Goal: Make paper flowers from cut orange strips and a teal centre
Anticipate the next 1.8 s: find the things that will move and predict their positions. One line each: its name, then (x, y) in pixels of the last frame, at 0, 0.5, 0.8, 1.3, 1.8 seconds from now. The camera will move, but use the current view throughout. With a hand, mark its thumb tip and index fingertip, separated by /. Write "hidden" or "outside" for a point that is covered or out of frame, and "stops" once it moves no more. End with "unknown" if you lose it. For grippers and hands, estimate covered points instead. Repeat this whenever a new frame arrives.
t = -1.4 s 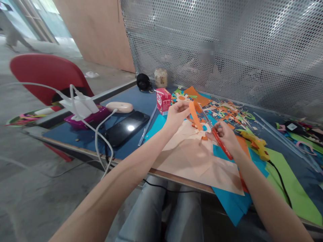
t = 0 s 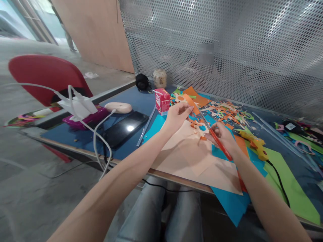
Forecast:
left hand: (193, 107)/(192, 111) (194, 107)/(192, 111) (194, 107)/(192, 111) (197, 110)/(194, 114) (198, 112)/(194, 114)

